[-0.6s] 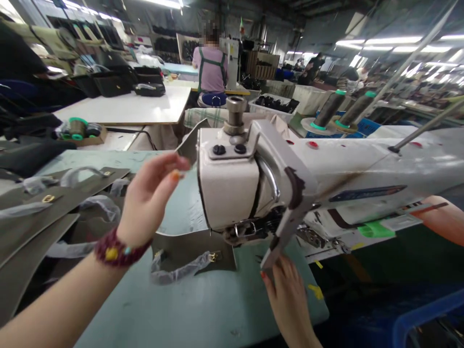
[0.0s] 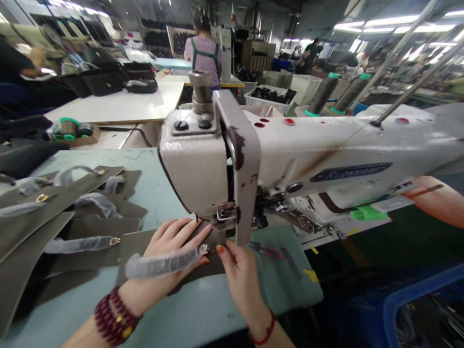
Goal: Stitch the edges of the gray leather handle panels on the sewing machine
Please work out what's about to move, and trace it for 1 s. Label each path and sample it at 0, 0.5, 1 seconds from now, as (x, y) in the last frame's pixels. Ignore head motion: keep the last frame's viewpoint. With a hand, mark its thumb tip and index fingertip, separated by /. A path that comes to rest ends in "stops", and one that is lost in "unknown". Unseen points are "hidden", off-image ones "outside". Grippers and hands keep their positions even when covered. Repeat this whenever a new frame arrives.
left hand: (203, 249)/(211, 226) (203, 248)/(211, 226) (205, 237)/(212, 224)

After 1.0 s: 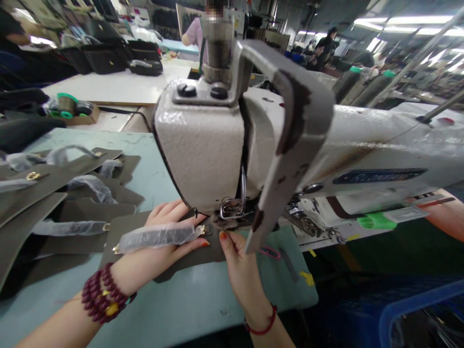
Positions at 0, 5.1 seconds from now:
gray leather panel with wrapped handle: (165, 244) (178, 250)
right hand: (222, 233)/(219, 252) (214, 226)/(199, 227)

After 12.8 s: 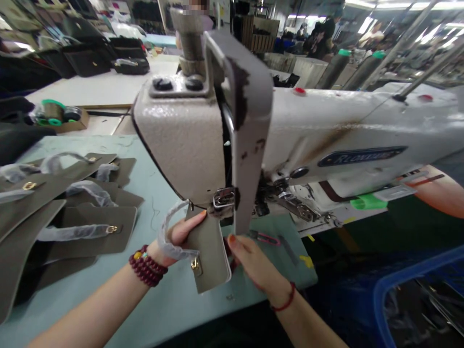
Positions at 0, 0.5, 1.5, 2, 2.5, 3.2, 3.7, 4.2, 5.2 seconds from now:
gray leather panel with wrapped handle: (207, 247) (206, 246) (206, 236) (207, 235) (208, 232) (211, 235) (205, 234) (194, 237) (199, 239)
left hand: (209, 214)/(217, 221) (213, 216)/(217, 211) (212, 211)/(218, 203) unknown
right hand: (232, 234)/(225, 253) (214, 233)/(218, 253) (215, 227)/(213, 235) (234, 218)/(235, 229) (233, 219)/(242, 233) (227, 222)/(223, 234) (221, 223)/(220, 238) (223, 234)/(220, 253) (224, 239)/(221, 259)

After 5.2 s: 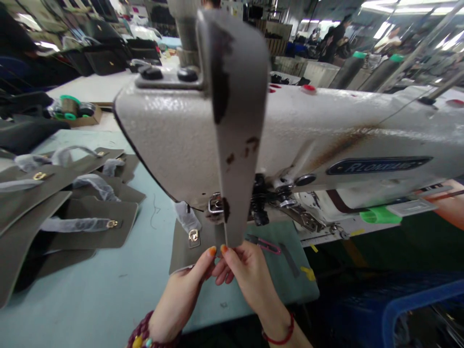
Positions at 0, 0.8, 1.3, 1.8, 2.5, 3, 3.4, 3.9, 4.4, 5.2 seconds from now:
gray leather panel with wrapped handle: (196, 242) (189, 224) (189, 216) (179, 226) (178, 228) (168, 244) (171, 241) (172, 240) (177, 243) (182, 260)
left hand: (214, 248)/(221, 260) (210, 225)/(213, 243) (207, 216)/(199, 236) unknown
right hand: (221, 243)/(216, 264) (216, 221)/(212, 238) (212, 234)/(207, 247) (222, 238)/(215, 249) (210, 224)/(213, 248) (218, 223)/(223, 244) (223, 233)/(220, 236) (226, 233)/(223, 247) (223, 232)/(220, 239) (224, 239)/(221, 244)

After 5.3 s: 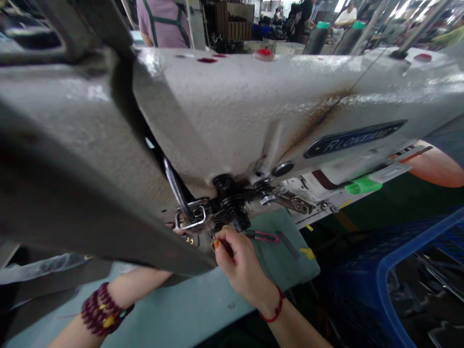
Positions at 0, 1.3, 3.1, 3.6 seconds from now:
gray leather panel with wrapped handle: (175, 274) (138, 271) (163, 247) (157, 250)
right hand: (218, 245)/(215, 250) (207, 245)/(203, 255) (205, 222)/(202, 252) (204, 226)/(201, 255)

